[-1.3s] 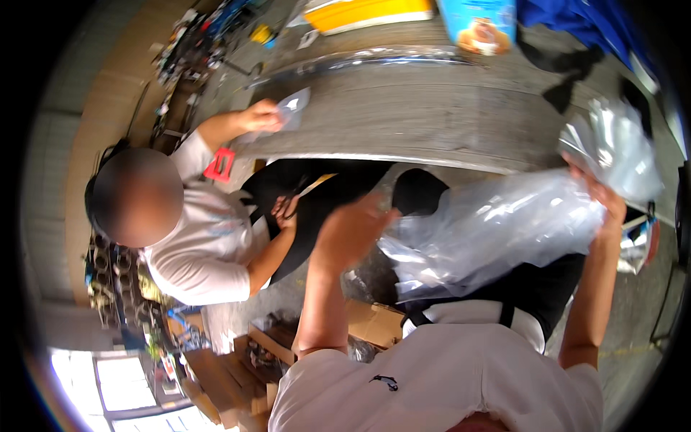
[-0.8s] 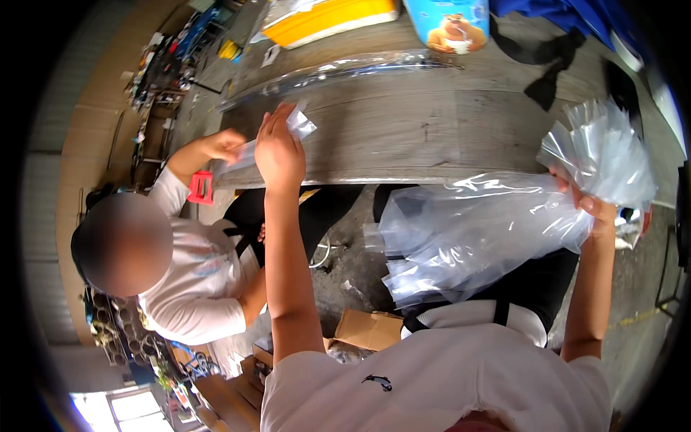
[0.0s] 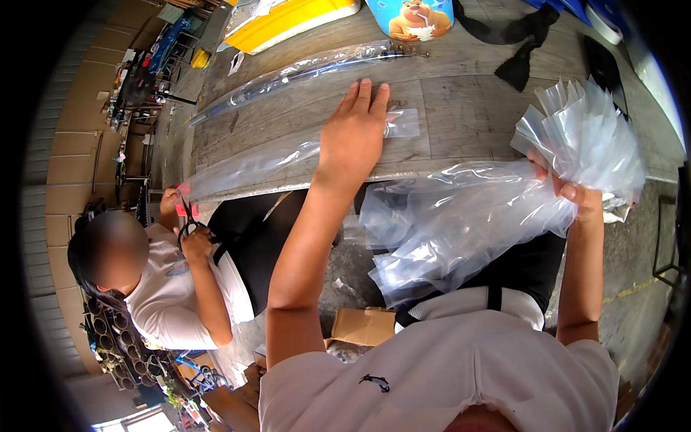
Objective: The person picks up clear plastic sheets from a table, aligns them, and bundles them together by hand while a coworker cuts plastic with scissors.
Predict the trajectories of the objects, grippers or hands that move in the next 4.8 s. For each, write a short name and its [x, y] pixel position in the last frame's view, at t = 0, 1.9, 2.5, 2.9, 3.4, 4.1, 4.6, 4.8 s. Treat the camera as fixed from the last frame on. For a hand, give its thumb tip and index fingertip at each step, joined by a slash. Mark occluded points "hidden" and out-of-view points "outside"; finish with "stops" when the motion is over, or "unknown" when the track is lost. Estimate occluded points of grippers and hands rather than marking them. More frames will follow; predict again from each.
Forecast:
bundle of clear plastic sleeves: [518, 200] [514, 188] [515, 189] [514, 191] [520, 194] [498, 203] [510, 204] [514, 201]
clear plastic sleeve: hidden [243, 180] [243, 180] [243, 180] [243, 180] [257, 149] [287, 151] [297, 153]
left hand: [384, 115]/[384, 86] [241, 255]/[240, 251] [251, 228]/[244, 229] [251, 229]/[245, 227] [216, 272]/[187, 262] [255, 144]/[254, 138] [391, 106]/[379, 83] [399, 110]/[389, 83]
right hand: [564, 193]/[545, 132] [548, 181]/[525, 141] [546, 181]/[527, 147] [543, 180]/[526, 147] [550, 178]/[522, 142] [566, 184]/[538, 153] [561, 187]/[540, 155] [563, 187]/[548, 162]

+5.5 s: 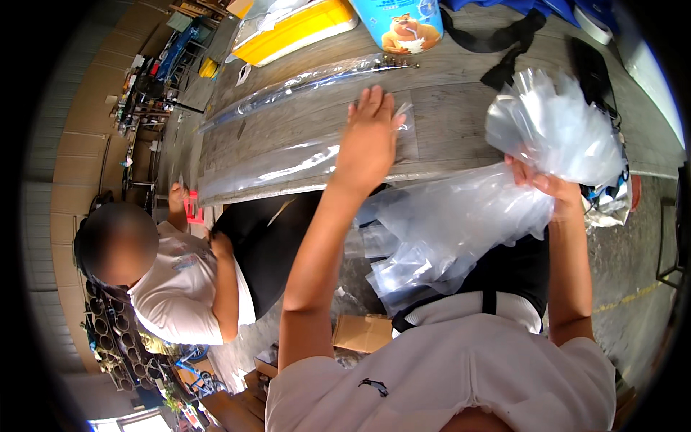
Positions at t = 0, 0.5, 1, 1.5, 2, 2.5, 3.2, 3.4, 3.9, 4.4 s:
bundle of clear plastic sleeves: [502, 197] [503, 222] [483, 208] [488, 202] [495, 201] [499, 201] [511, 225] [509, 215] [487, 204] [495, 197]
clear plastic sleeve: [304, 160] [341, 183] hidden hidden hidden hidden hidden hidden hidden hidden
clear plastic sleeve: hidden [219, 176] [219, 176] [251, 150] [299, 159] [311, 157] [357, 201] [346, 224] hidden hidden
clear plastic sleeve: hidden hidden hidden hidden hidden hidden hidden [220, 176] [220, 176] [250, 151]
left hand: [404, 118]/[390, 95] [493, 152]/[474, 93] [363, 284]/[345, 249] [254, 157]/[256, 136] [381, 121]/[378, 99] [380, 125]/[377, 100] [508, 150]/[490, 97] [486, 207]/[467, 158] [261, 188]/[219, 161] [324, 119]/[324, 108]
right hand: [537, 184]/[518, 141] [490, 186]/[481, 128] [562, 160]/[540, 134] [552, 171]/[542, 168] [544, 177]/[527, 150] [544, 187]/[523, 137] [502, 187]/[488, 128] [520, 185]/[503, 132] [573, 158]/[551, 132] [566, 172]/[551, 143]

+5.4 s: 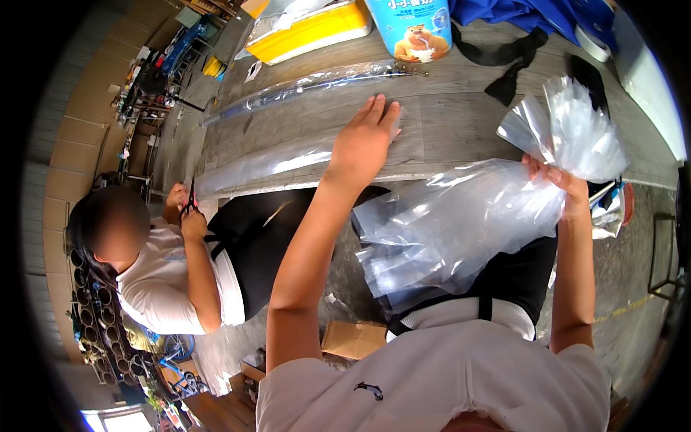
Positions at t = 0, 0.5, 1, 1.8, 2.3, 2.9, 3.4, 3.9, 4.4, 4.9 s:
bundle of clear plastic sleeves: [499, 205] [517, 220] [503, 205] [497, 205] [504, 200] [505, 204] [494, 207] [500, 214] [504, 202] [492, 202]
clear plastic sleeve: [297, 160] [377, 180] hidden hidden hidden hidden hidden hidden hidden hidden
clear plastic sleeve: hidden hidden [248, 150] [268, 157] [309, 153] [308, 157] [338, 182] [347, 191] hidden hidden
clear plastic sleeve: hidden hidden hidden hidden hidden hidden hidden [231, 160] [231, 160] [254, 145]
left hand: [400, 128]/[395, 103] [519, 149]/[491, 96] [384, 264]/[367, 248] [306, 138]/[308, 119] [393, 126]/[389, 100] [392, 126]/[388, 101] [491, 161]/[494, 129] [501, 184]/[487, 145] [316, 249]/[280, 233] [250, 155]/[252, 134]
right hand: [551, 171]/[540, 152] [501, 193]/[491, 130] [574, 158]/[557, 133] [567, 172]/[552, 161] [562, 175]/[547, 162] [557, 180]/[541, 160] [499, 192]/[498, 129] [504, 207]/[493, 141] [583, 167]/[568, 166] [578, 162]/[564, 157]

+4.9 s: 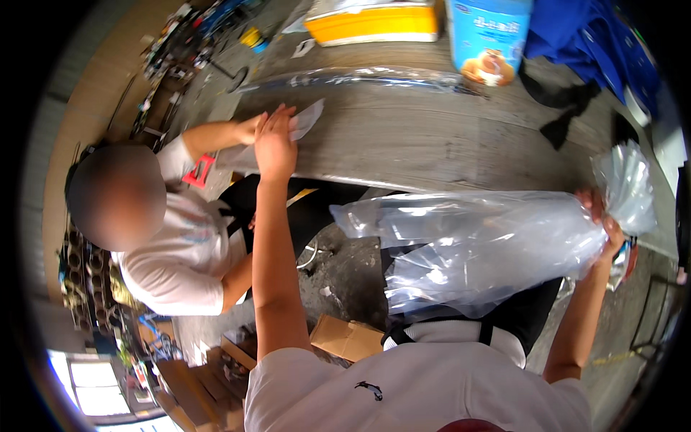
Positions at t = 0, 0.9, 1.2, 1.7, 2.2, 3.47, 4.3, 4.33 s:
bundle of clear plastic sleeves: [524, 238] [536, 237] [538, 240] [538, 246] [544, 247] [540, 238] stops
clear plastic sleeve: [298, 124] [356, 141] [354, 142] [413, 188] [420, 220] hidden hidden hidden
clear plastic sleeve: hidden hidden hidden hidden [305, 131] [370, 139] [385, 147] [386, 148]
left hand: [287, 133]/[294, 112] [424, 139]/[433, 115] [425, 137]/[432, 114] [555, 192]/[546, 173] [522, 238]/[516, 190] [439, 141]/[443, 116] [445, 143]/[458, 118] [448, 143]/[458, 118]
right hand: [608, 220]/[597, 211] [596, 233]/[585, 206] [596, 228]/[583, 208] [548, 231]/[554, 178] [563, 235]/[559, 175] [603, 230]/[591, 199] [593, 233]/[581, 196] [593, 232]/[582, 196]

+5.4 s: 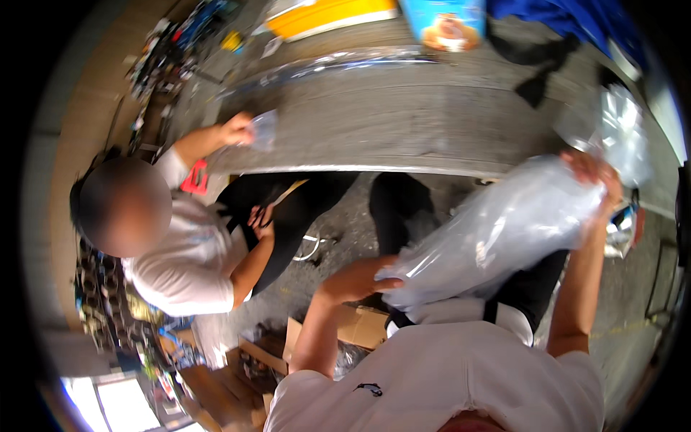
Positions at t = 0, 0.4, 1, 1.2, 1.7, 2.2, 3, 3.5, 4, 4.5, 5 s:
bundle of clear plastic sleeves: [524, 211] [502, 213] [517, 207] [517, 203] [522, 203] [531, 210] [525, 208] [510, 206] [517, 206] [519, 208] [524, 210]
clear plastic sleeve: [261, 131] [261, 131] [311, 129] [332, 131] [333, 132] [356, 153] [353, 230] hidden hidden hidden hidden
clear plastic sleeve: hidden hidden hidden hidden hidden hidden [252, 125] [252, 125] [309, 121] [326, 129] [330, 134]
left hand: [401, 278]/[390, 250] [274, 139]/[241, 115] [395, 108]/[396, 87] [427, 117]/[430, 90] [420, 117]/[426, 89] [474, 125]/[468, 101] [429, 251]/[424, 216] [265, 123]/[244, 96] [384, 100]/[381, 92] [411, 111]/[407, 86] [408, 106]/[407, 84]
right hand: [607, 173]/[598, 187] [601, 175]/[581, 138] [593, 186]/[575, 149] [592, 187]/[574, 156] [584, 193]/[568, 153] [556, 197]/[540, 144] [588, 182]/[570, 166] [599, 177]/[587, 177] [593, 188]/[577, 172] [589, 193]/[574, 169] [586, 183]/[568, 157]

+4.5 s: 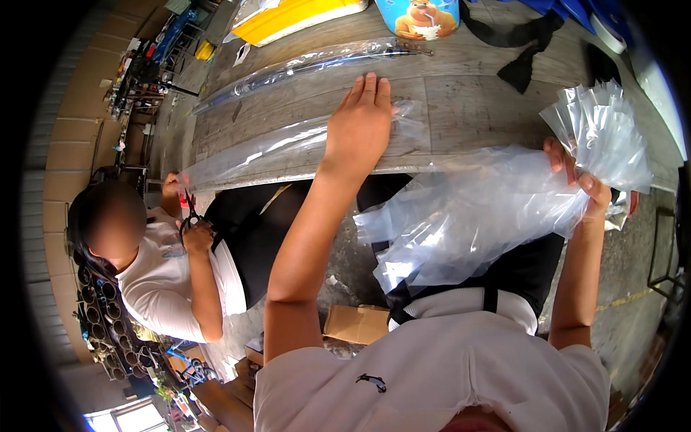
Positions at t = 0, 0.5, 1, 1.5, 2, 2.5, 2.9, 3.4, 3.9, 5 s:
bundle of clear plastic sleeves: [513, 200] [518, 202] [538, 228] [535, 217] [509, 200] [513, 197] [514, 197] [513, 202] [538, 213] [499, 202]
clear plastic sleeve: [299, 140] [304, 146] [426, 294] [368, 263] hidden hidden hidden hidden hidden hidden
clear plastic sleeve: hidden hidden hidden [218, 166] [218, 166] [268, 136] [300, 141] [307, 154] outside hidden
left hand: [389, 108]/[383, 82] [385, 103]/[382, 79] [561, 156]/[540, 122] [446, 252]/[439, 204] [249, 141]/[219, 119] [347, 100]/[344, 85] [384, 107]/[392, 79] [390, 105]/[389, 78] [538, 127]/[517, 50] [248, 127]/[249, 116]
right hand: [585, 179]/[568, 154] [582, 169]/[560, 141] [543, 189]/[546, 126] [588, 185]/[565, 142] [601, 160]/[591, 161] [593, 173]/[578, 165] [591, 177]/[576, 171] [590, 177]/[570, 146] [536, 182]/[524, 111] [580, 176]/[557, 156]

